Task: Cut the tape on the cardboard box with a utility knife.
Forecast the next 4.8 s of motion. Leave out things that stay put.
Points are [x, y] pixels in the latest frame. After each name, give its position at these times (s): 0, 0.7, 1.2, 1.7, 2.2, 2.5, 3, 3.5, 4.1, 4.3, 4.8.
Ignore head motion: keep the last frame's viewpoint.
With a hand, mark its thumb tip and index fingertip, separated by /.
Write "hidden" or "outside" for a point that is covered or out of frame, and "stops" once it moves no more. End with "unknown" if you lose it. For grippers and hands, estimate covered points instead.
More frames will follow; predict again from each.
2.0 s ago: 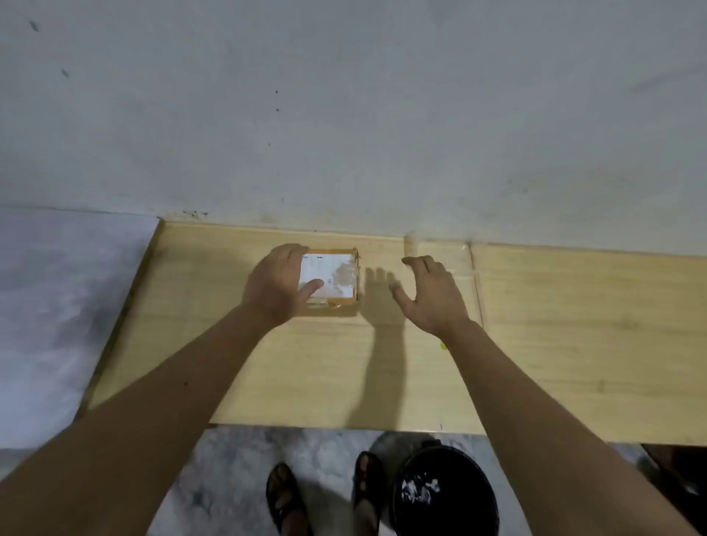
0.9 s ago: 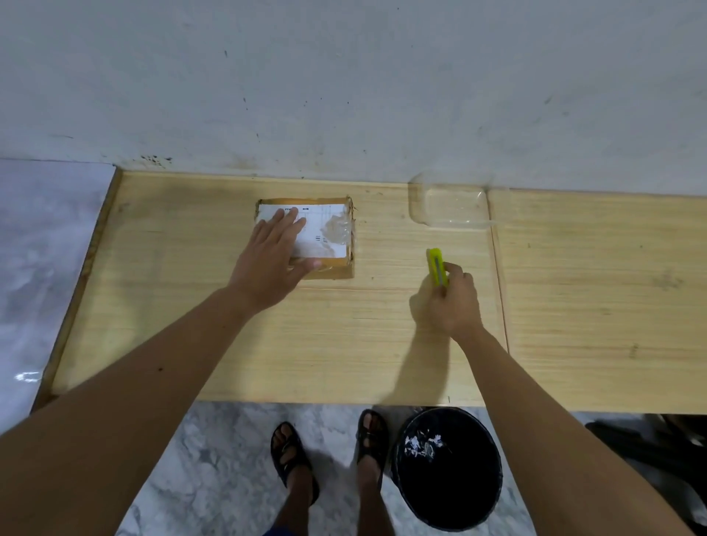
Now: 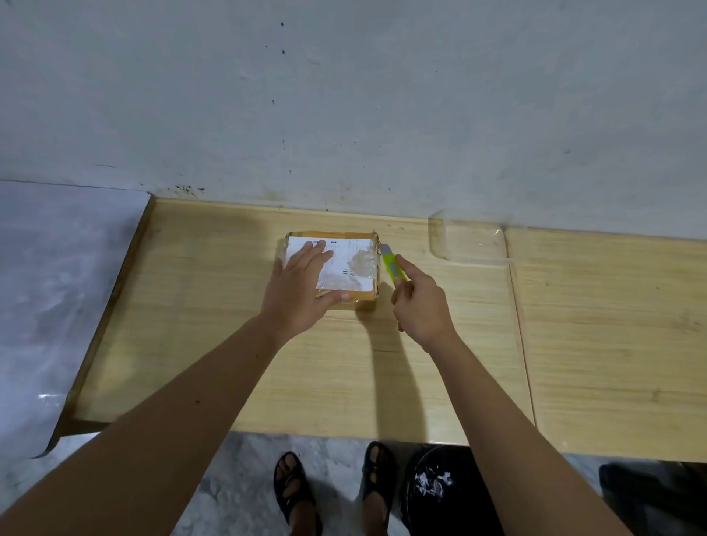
cardboard box: [330, 267] [330, 267] [331, 268] [358, 261] [383, 270] [382, 268] [392, 262] [394, 261] [418, 271] stops
yellow-green utility knife: [395, 272] [395, 282] [396, 306] [427, 313] [437, 315] [426, 308] [418, 332] [444, 337] [462, 345] [466, 342] [460, 339]
left hand: [348, 292]/[329, 251] [347, 293]/[327, 252] [347, 292]/[326, 252] [376, 280]/[348, 252] [364, 309]/[354, 265] [354, 308]/[352, 267] [377, 297]/[368, 257] [377, 300]/[374, 258] [396, 314]/[402, 270] [402, 318]/[404, 274] [409, 319]/[400, 278]
right hand: [405, 281]/[397, 255] [406, 292]/[395, 264] [408, 312]/[393, 284] [437, 320]/[428, 290] [441, 321]/[437, 296] [428, 313]/[425, 288] [423, 335]/[418, 308] [443, 344]/[446, 315] [460, 353]/[464, 327] [463, 348]/[470, 323] [452, 345]/[459, 319]

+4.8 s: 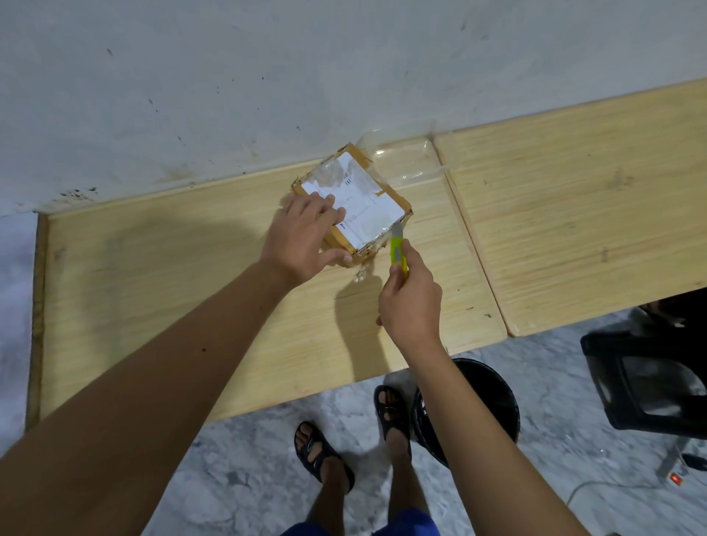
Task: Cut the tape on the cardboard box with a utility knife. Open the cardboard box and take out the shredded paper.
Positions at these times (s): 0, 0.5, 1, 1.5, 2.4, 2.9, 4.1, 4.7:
cardboard box: [351, 204] [352, 202] [352, 201] [352, 201] [352, 200] [352, 200] [268, 219] [270, 227]
yellow-green utility knife: [399, 256] [388, 267] [405, 289] [411, 273] [495, 232] [494, 227] stops
left hand: [351, 256]/[334, 218] [353, 253]/[339, 210] [361, 255]/[339, 207] [361, 245]/[337, 207] [373, 246]/[337, 216] [370, 247]/[336, 208] [289, 270]/[207, 227] [257, 254]/[210, 221]
right hand: [399, 267]/[401, 240] [390, 274]/[390, 247] [409, 295]/[411, 259] [397, 306]/[410, 238] [490, 234]/[500, 230] [440, 210]/[441, 197] [321, 234]/[322, 184] [312, 210]/[317, 193]

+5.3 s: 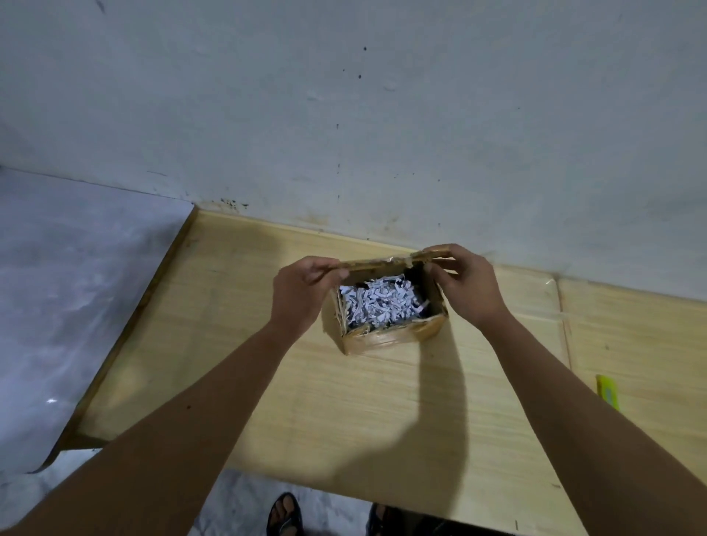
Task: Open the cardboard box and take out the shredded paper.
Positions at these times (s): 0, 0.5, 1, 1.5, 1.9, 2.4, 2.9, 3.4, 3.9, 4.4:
white shredded paper: [381, 302] [381, 302] [381, 302] [381, 302] [381, 302] [369, 319] [365, 317] [379, 304] [479, 339] [473, 379]
left hand: [346, 272]/[340, 267] [346, 271]/[341, 263] [352, 268]/[346, 262] [365, 308]/[340, 255] [359, 356]/[343, 268] [361, 361]/[350, 268] [358, 362]/[349, 270] [360, 359]/[349, 269] [355, 357]/[350, 270] [352, 351]/[346, 265]
right hand: [429, 269]/[429, 258] [427, 266]/[436, 268] [429, 271]/[437, 276] [404, 306]/[414, 275] [383, 344]/[381, 289] [375, 343]/[370, 300] [376, 341]/[376, 312] [400, 330]/[398, 300] [488, 367]/[484, 331] [477, 404]/[469, 354]

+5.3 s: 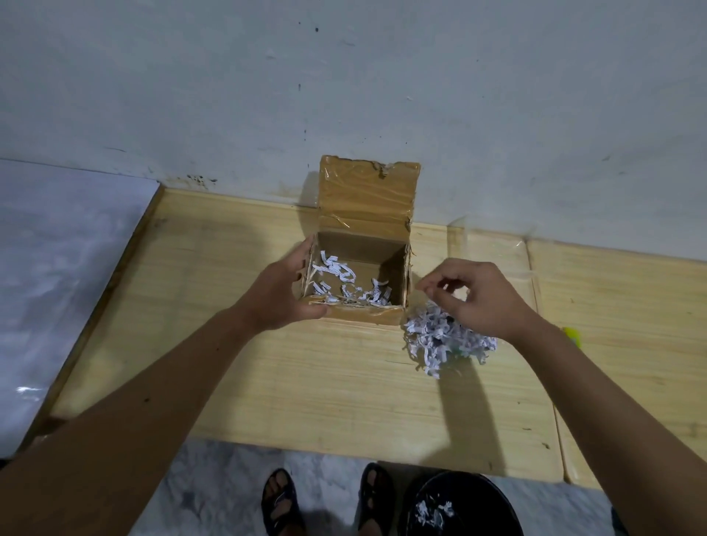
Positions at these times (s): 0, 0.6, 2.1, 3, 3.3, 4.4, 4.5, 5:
cardboard box: [358, 270] [359, 267] [360, 267] [360, 266] [360, 266] [356, 267] [357, 268] [348, 258]
left hand: [328, 318]/[321, 236] [323, 317]/[309, 241] [326, 315]/[310, 242] [327, 314]/[310, 241] [328, 315]/[313, 242] [327, 317]/[312, 251] [328, 312]/[311, 248] [317, 301]/[306, 242]
right hand: [429, 292]/[421, 288] [338, 287]/[342, 264] [337, 283]/[330, 282] [333, 299]/[318, 291] [332, 302]/[317, 298] [440, 289]/[438, 286] [463, 300]/[461, 299] [477, 325]/[471, 312]

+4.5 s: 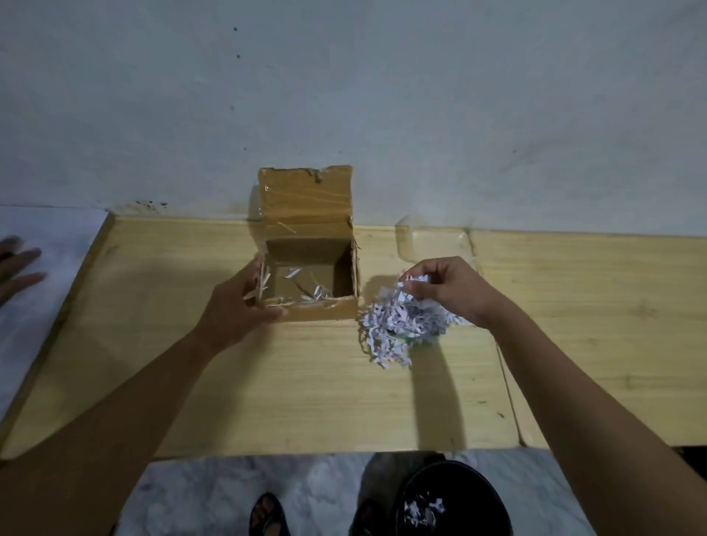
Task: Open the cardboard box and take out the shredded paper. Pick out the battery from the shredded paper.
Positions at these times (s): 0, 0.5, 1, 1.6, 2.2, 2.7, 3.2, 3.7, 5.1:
cardboard box: [309, 271] [299, 263] stops
white shredded paper: [404, 323] [404, 323] [404, 323] [417, 321] [412, 312] [410, 292] [411, 291] [414, 294] [413, 297]
green battery: hidden hidden hidden hidden hidden [418, 344] [418, 344] [413, 344] [470, 285]
slim brown carton: hidden hidden hidden hidden hidden [416, 334] [416, 334] [407, 333] [469, 277]
left hand: [284, 316]/[262, 257] [273, 307]/[256, 251] [286, 301]/[241, 254] [421, 341]/[415, 294] [410, 337]/[404, 295] [404, 307]/[399, 293] [399, 310]/[393, 296] [401, 312]/[397, 296] [400, 313]/[400, 297]
right hand: [404, 287]/[403, 287] [425, 311]/[418, 300] [422, 318]/[418, 303] [443, 325]/[434, 294] [417, 337]/[419, 292] [416, 308]/[421, 292] [439, 315]/[440, 301] [420, 358]/[418, 332] [483, 293]/[476, 272]

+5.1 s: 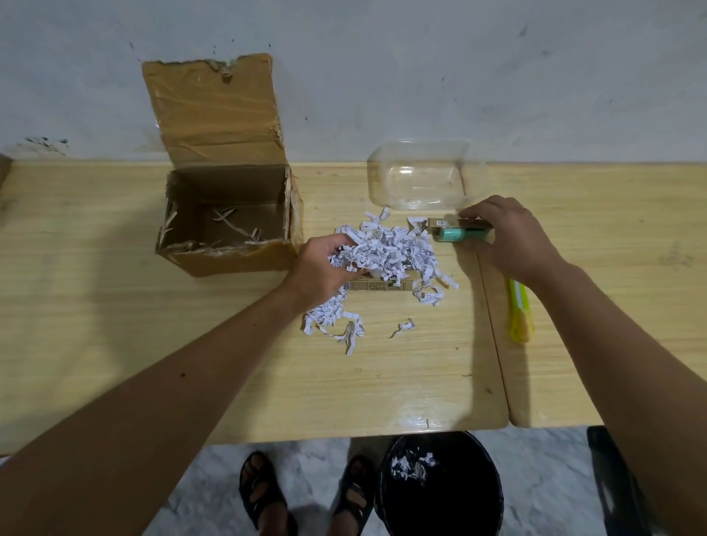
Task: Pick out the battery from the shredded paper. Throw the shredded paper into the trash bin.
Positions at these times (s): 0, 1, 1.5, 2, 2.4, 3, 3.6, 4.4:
white shredded paper: [383, 251] [375, 247] [381, 248] [386, 251] [384, 254] [366, 259] [348, 282] [352, 296]
slim brown carton: [378, 285] [379, 281] [387, 296] [477, 249] [468, 249] stops
left hand: [367, 271]/[365, 251] [365, 271]/[366, 249] [359, 270]/[362, 250] [355, 273]/[362, 251] [354, 272]/[362, 253] [353, 280]/[339, 230] [332, 296]/[336, 242] [343, 335]/[338, 249]
right hand: [475, 242]/[467, 217] [393, 295]/[396, 268] [409, 308]/[404, 278] [497, 266]/[496, 238] [487, 262]/[490, 234] [372, 285]/[393, 230] [361, 298]/[358, 262] [357, 345]/[365, 250]

